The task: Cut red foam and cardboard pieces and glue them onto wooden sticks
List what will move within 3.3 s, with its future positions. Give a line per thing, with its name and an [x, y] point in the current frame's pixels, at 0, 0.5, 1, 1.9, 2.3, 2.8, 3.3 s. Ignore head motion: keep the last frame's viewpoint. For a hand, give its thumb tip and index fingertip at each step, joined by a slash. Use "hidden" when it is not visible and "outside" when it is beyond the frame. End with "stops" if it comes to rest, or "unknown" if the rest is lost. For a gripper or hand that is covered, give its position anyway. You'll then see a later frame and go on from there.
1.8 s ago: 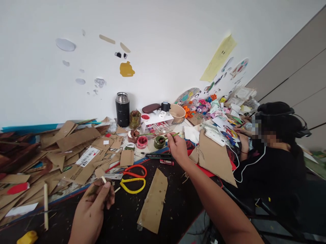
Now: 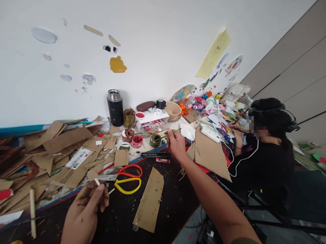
right hand: [168, 129]/[165, 135] [176, 126]/[172, 133] [166, 132]/[163, 138] [161, 133]/[159, 139] stops

